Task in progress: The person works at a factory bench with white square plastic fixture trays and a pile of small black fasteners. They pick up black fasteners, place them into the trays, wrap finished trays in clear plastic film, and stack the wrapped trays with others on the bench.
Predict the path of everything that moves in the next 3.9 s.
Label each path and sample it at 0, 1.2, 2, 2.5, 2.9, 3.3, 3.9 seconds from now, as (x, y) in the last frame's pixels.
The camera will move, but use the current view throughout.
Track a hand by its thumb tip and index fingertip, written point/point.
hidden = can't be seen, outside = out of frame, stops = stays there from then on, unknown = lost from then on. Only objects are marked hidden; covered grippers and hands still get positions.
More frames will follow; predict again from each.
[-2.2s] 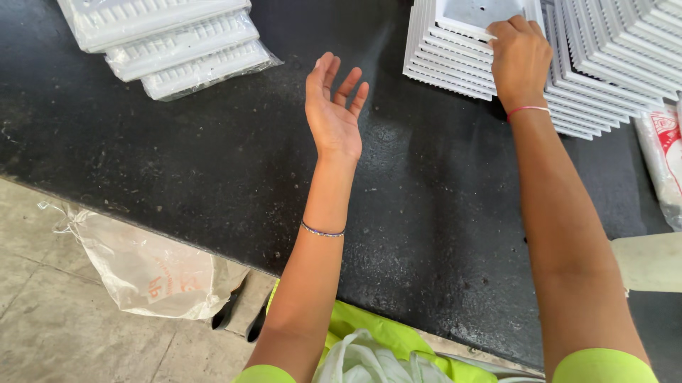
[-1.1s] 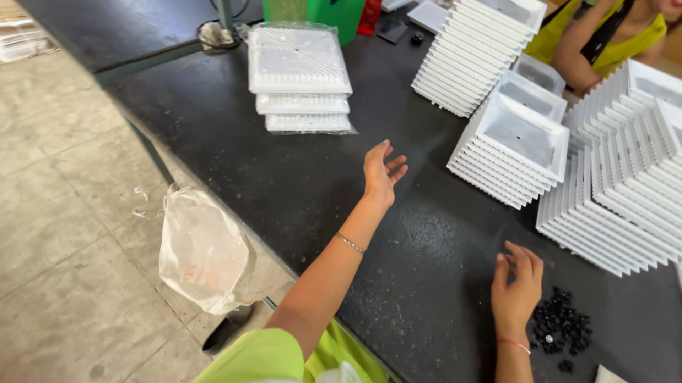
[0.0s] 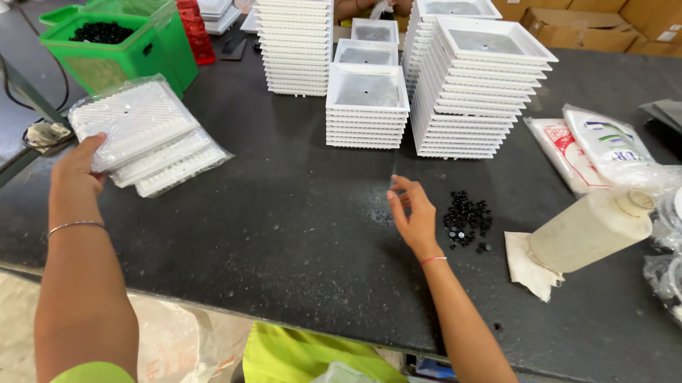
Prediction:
white square ribbed tray: (130, 118) (319, 172) (375, 197) (381, 198) (383, 198) (393, 199) (401, 198)
white square ribbed tray: hidden hidden (372, 199) (380, 200) (382, 201) (391, 210) (397, 212)
clear plastic bag: (130, 116) (319, 171) (380, 197) (388, 199) (391, 199) (398, 206) (403, 205)
left hand: (111, 116)/(100, 122) (270, 167)/(267, 152) (358, 184)/(351, 160) (368, 190)/(372, 170) (370, 193)/(373, 169) (372, 197)/(387, 176) (382, 211)/(395, 193)
right hand: (390, 194)/(396, 178) (391, 188)/(391, 180) (383, 188)/(399, 158) (386, 195)/(393, 166) (387, 194)/(396, 164) (399, 191)/(399, 183) (397, 195)/(403, 195)

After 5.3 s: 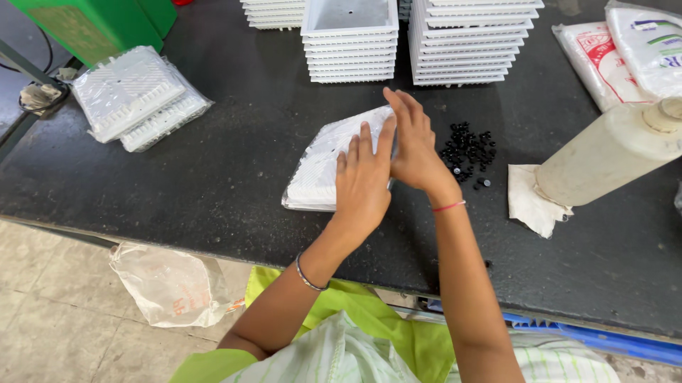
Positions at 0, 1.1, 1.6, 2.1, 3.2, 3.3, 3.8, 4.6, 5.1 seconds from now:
white square ribbed tray: (337, 160) (335, 148) (328, 135) (337, 143) (347, 155) (347, 155) (353, 151) (371, 155) (379, 153)
clear plastic bag: (339, 160) (347, 150) (340, 137) (347, 147) (354, 160) (356, 160) (372, 156) (398, 158) (325, 140)
left hand: (378, 178)/(388, 119) (331, 171)/(353, 128) (314, 156)/(332, 110) (343, 162)/(355, 120) (376, 157)/(370, 156) (381, 155)/(376, 154) (314, 108)/(311, 107) (335, 135)/(334, 135) (265, 124)/(265, 125)
right hand: (378, 147)/(389, 93) (419, 114)/(426, 102) (352, 150)/(363, 138) (372, 179)/(370, 171) (413, 177)/(405, 178) (417, 172)/(413, 174) (429, 136)/(437, 111) (442, 153)/(444, 149) (448, 147)/(442, 136)

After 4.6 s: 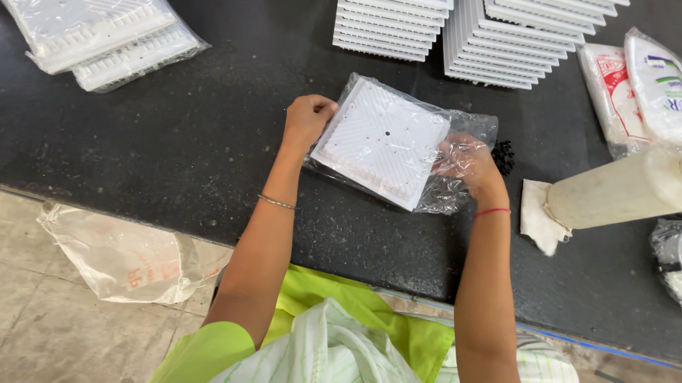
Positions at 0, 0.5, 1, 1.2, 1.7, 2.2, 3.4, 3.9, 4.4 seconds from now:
clear plastic bag: (400, 144) (325, 110) (307, 127) (318, 146) (298, 163) (192, 112) hidden hidden hidden
left hand: (337, 107)/(335, 105) (258, 78)/(257, 80) (284, 57)/(273, 48) (346, 137)/(330, 86) (307, 156)/(310, 126) (170, 104)/(169, 104) (76, 232)/(78, 250) (186, 231)/(193, 237) (196, 267)/(181, 255)
right hand: (444, 146)/(443, 141) (451, 141)/(445, 128) (439, 143)/(434, 131) (438, 141)/(433, 131) (435, 135)/(429, 127) (435, 135)/(429, 128) (446, 142)/(439, 132) (452, 146)/(444, 137) (454, 147)/(448, 138)

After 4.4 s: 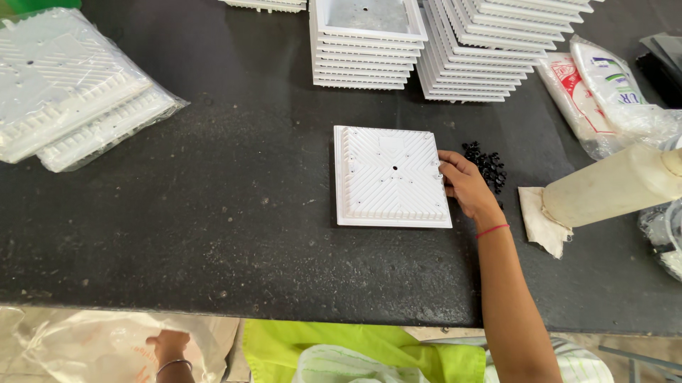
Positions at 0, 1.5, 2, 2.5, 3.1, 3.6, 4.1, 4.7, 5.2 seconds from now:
left hand: (187, 332)/(168, 323) (111, 319)/(57, 337) outside (77, 15)/outside (320, 119)/(309, 104) (328, 127)/(326, 112) (324, 129)/(324, 114) (188, 95)/(114, 97) (292, 111)/(284, 96)
right hand: (439, 164)/(430, 156) (429, 161)/(421, 158) (431, 160)/(425, 155) (443, 154)/(441, 146) (434, 160)/(434, 149) (428, 166)/(425, 159) (425, 165)/(420, 160) (430, 163)/(428, 155) (443, 157)/(439, 148)

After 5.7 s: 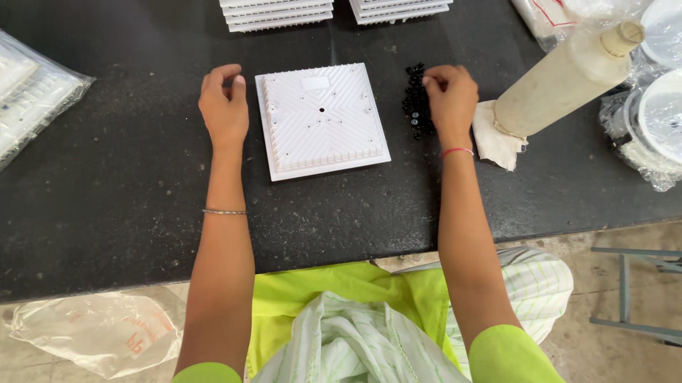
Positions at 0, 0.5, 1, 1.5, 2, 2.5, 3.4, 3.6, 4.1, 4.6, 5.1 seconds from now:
small black fastener: hidden hidden hidden hidden hidden (338, 103) (340, 103) (338, 104) (336, 111) (333, 108) (320, 104)
left hand: (239, 76)/(237, 65) (237, 75)/(237, 65) (238, 76)/(239, 68) (236, 75)/(237, 69) (241, 70)/(241, 63) (238, 64)/(239, 57) (245, 64)/(247, 57) (244, 63)/(245, 56) (233, 71)/(233, 62) (245, 88)/(245, 84) (250, 94)/(254, 95)
right hand: (429, 79)/(430, 76) (421, 88)/(415, 82) (418, 94)/(413, 86) (411, 88)/(415, 84) (406, 81)/(409, 76) (338, 105)/(329, 95) (348, 100)/(336, 94) (351, 105)/(335, 99) (362, 112)/(336, 112) (393, 83)/(379, 65) (390, 95)/(382, 80)

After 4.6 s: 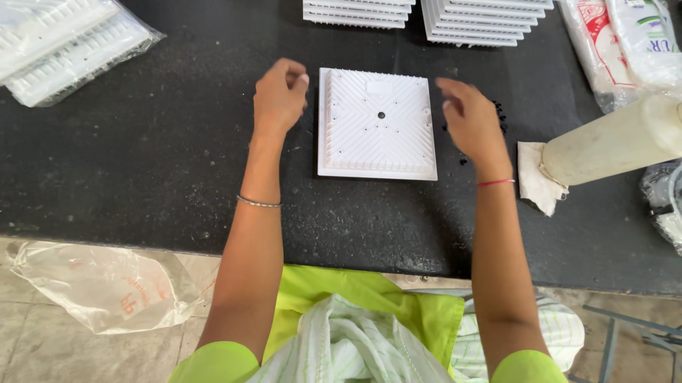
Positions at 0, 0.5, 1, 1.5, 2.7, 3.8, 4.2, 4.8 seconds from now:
white square ribbed tray: (378, 121) (371, 115) (372, 105) (381, 104) (369, 65) outside outside outside
small black fastener: (382, 115) (370, 108) (371, 98) (380, 98) (366, 68) outside outside outside
left hand: (301, 76)/(301, 72) (304, 83)/(306, 85) (316, 73)/(312, 78) (335, 81)/(322, 74) (302, 51)/(310, 46) (253, 51)/(238, 27) (244, 52)/(229, 27) (240, 53)/(230, 31)
right hand: (448, 104)/(438, 84) (439, 115)/(433, 98) (431, 112)/(420, 116) (438, 112)/(429, 121) (414, 115)/(404, 106) (432, 99)/(436, 78) (430, 101)/(430, 81) (429, 103)/(427, 85)

